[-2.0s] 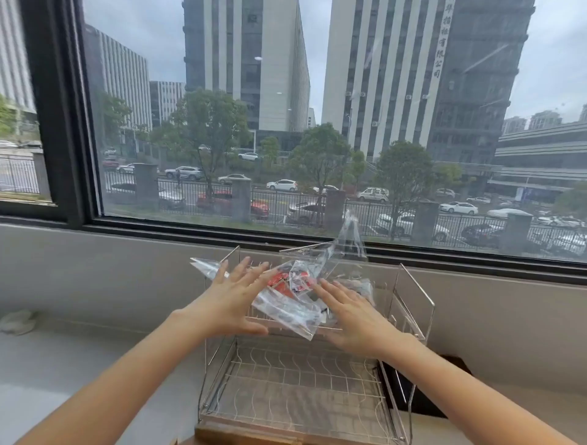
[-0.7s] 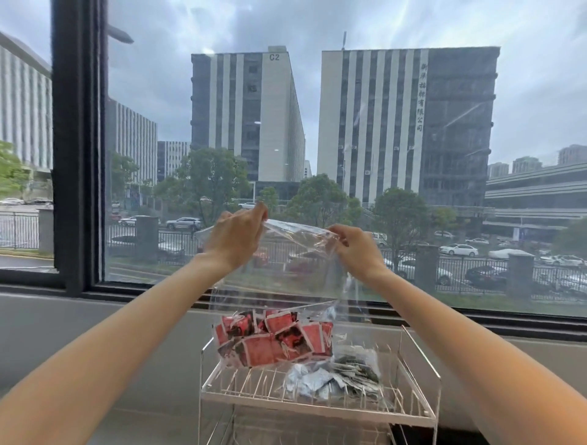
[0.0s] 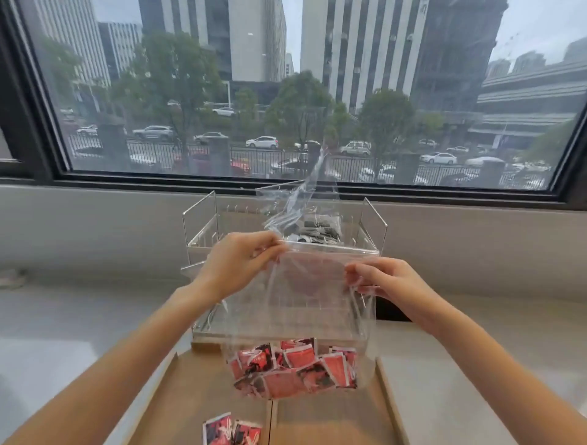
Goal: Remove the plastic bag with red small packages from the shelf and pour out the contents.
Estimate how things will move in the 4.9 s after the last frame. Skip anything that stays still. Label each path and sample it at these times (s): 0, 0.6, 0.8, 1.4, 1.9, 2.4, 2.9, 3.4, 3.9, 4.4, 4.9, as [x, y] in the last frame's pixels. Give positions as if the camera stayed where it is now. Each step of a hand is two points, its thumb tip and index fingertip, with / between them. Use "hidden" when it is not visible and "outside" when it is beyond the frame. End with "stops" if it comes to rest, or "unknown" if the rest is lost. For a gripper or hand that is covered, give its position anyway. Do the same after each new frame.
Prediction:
clear plastic bag for red packets: [295, 321] [307, 367] [308, 369] [312, 366] [315, 370] [313, 383] [314, 384] [314, 390] [314, 381] [315, 368] [315, 364]
bunch of red packets: [292, 369] [297, 420] [297, 418] [299, 421] [298, 421] [296, 423] [297, 424] [295, 426] [294, 429] [297, 430] [299, 429]
left hand: [290, 247]/[282, 253] [313, 309]/[310, 299] [284, 325]/[281, 304] [267, 318]/[264, 301] [271, 324]/[283, 323] [283, 333]/[292, 326] [289, 339]/[288, 331] [291, 348]/[285, 339] [282, 341]/[281, 339] [282, 333]/[289, 332] [279, 328]/[287, 328]
right hand: [352, 268]/[341, 274] [371, 321]/[364, 312] [378, 322]/[373, 318] [398, 323]/[391, 320] [375, 245]/[354, 260] [278, 321]/[279, 341] [284, 335]/[287, 357] [286, 351]/[287, 366] [297, 306]/[289, 319] [327, 291]/[312, 285] [344, 303]/[347, 339]

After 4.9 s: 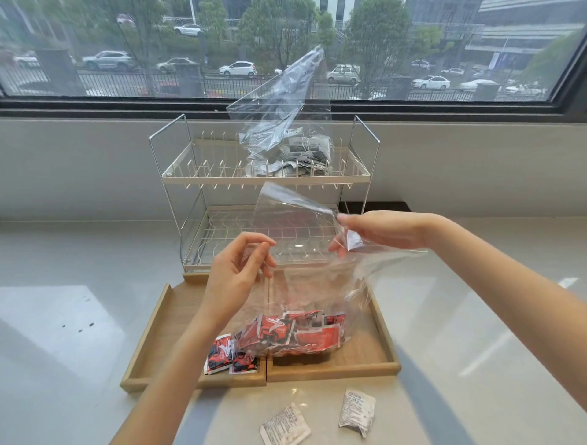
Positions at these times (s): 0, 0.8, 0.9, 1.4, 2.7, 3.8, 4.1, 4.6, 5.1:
clear plastic bag for red packets: [307, 278] [309, 271] [308, 263] [304, 258] [299, 262] [323, 301] [325, 299] [322, 295] [320, 290]
bunch of red packets: [293, 333] [291, 331] [291, 329] [290, 329] [304, 325] [322, 309] [321, 292] [318, 296] [309, 306]
left hand: [269, 247]/[277, 246] [257, 239]/[265, 238] [256, 234]/[264, 234] [252, 224]/[257, 220] [278, 324]/[277, 322] [277, 296]/[290, 310] [272, 289]/[285, 291] [275, 265]/[276, 288] [272, 272]/[275, 274]
right hand: [335, 220]/[338, 255] [376, 189]/[379, 197] [383, 170]/[384, 176] [336, 327]/[348, 284] [351, 322]/[348, 317] [385, 289]/[373, 300] [386, 278]/[376, 290] [383, 253]/[384, 282] [392, 257]/[390, 257]

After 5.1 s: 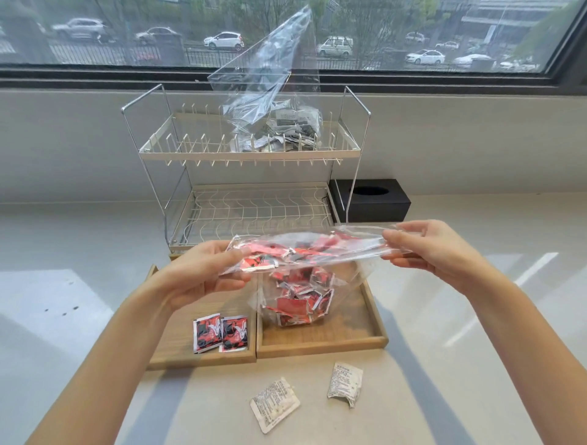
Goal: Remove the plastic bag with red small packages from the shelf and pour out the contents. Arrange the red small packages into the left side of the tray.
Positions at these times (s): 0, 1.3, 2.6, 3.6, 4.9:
clear plastic bag for red packets: [307, 268] [294, 153] [272, 290] [279, 308] [440, 287]
bunch of red packets: [298, 284] [299, 298] stops
left hand: [258, 250]/[261, 253] [192, 169]/[207, 138] [213, 280]/[204, 271] [216, 285]/[221, 264] [340, 252]/[354, 252]
right hand: [380, 233]/[378, 233] [382, 164]/[378, 136] [331, 272]/[332, 265] [342, 270]/[339, 256] [493, 231]/[506, 231]

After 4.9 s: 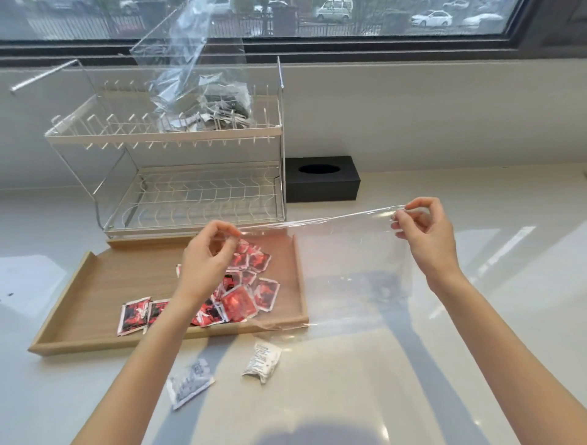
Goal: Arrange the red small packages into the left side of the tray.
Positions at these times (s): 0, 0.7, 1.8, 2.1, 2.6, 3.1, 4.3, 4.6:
clear plastic bag for red packets: [323, 271] [359, 245] [348, 246] stops
left hand: [239, 237]/[246, 236] [322, 229]/[301, 203] [336, 238]/[329, 220] [336, 231]/[327, 210] [321, 233]/[310, 210] [258, 261]/[246, 234] [145, 319]/[139, 294] [147, 319]/[134, 303]
right hand: [400, 211]/[408, 211] [406, 212]/[402, 200] [353, 235]/[353, 217] [353, 231]/[353, 211] [341, 231]/[338, 206] [281, 258]/[277, 229] [158, 307]/[160, 292] [154, 298]/[155, 291]

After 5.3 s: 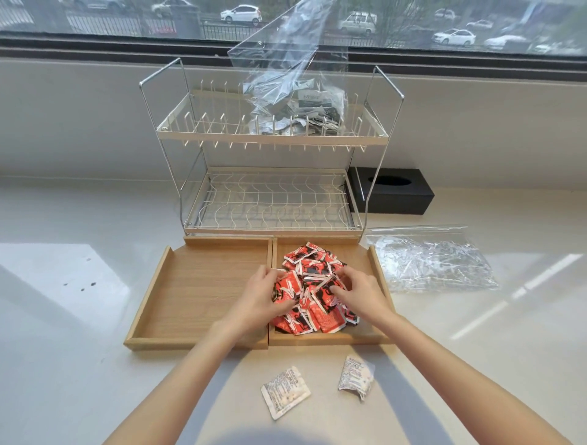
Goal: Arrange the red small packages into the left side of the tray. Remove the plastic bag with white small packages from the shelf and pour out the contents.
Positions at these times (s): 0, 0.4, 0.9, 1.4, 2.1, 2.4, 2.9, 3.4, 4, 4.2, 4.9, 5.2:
clear plastic bag of white packets: [293, 81] [293, 81] [293, 81] [293, 81] [300, 81] [306, 30] [304, 98] [296, 257] [299, 253] [303, 257] [302, 268] [300, 263]
red and black packet: [288, 287] [299, 298] [304, 293] [304, 293] [304, 293] [304, 293] [304, 293] hidden hidden hidden hidden hidden
red and black packet: [330, 294] [339, 311] [340, 311] [340, 311] [340, 311] [340, 311] [340, 311] hidden hidden hidden hidden hidden
left hand: [297, 297]/[287, 268] [305, 296]/[304, 267] [301, 179]/[299, 151] [278, 89]/[262, 70] [271, 90]/[258, 98] [271, 32]/[252, 21] [246, 96]/[239, 68] [250, 252]/[250, 234] [234, 198]/[240, 192] [263, 205]/[272, 199] [276, 204]/[273, 196] [269, 199]/[268, 209]
right hand: [331, 283]/[331, 274] [334, 285]/[333, 275] [336, 189]/[339, 151] [338, 87]/[352, 55] [328, 93]/[338, 78] [340, 47]/[342, 32] [344, 118]/[342, 109] [329, 270]/[337, 234] [411, 103]/[387, 103] [300, 138]/[290, 169] [273, 202]/[281, 217] [273, 167]/[284, 215]

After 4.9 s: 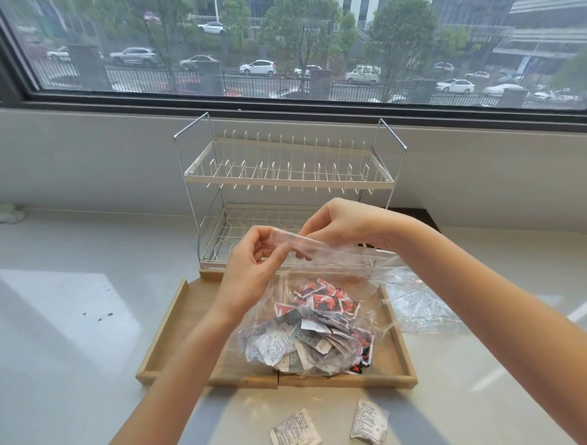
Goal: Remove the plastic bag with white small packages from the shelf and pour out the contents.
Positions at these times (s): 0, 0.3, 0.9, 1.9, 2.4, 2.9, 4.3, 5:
clear plastic bag of white packets: [314, 305] [312, 300] [310, 293] [311, 293] [308, 297] [305, 298] [301, 293] [305, 281]
left hand: [291, 243]/[288, 237] [285, 238]/[284, 248] [282, 236]/[291, 245] [277, 243]/[279, 230] [281, 238]/[270, 237] [272, 237]/[267, 243] [245, 210]/[248, 211] [269, 219]/[279, 230]
right hand: [288, 242]/[295, 255] [290, 211]/[298, 254] [296, 232]/[292, 236] [292, 216]/[288, 228] [274, 227]/[255, 226] [267, 222]/[267, 231] [278, 233]/[284, 199] [312, 193]/[321, 180]

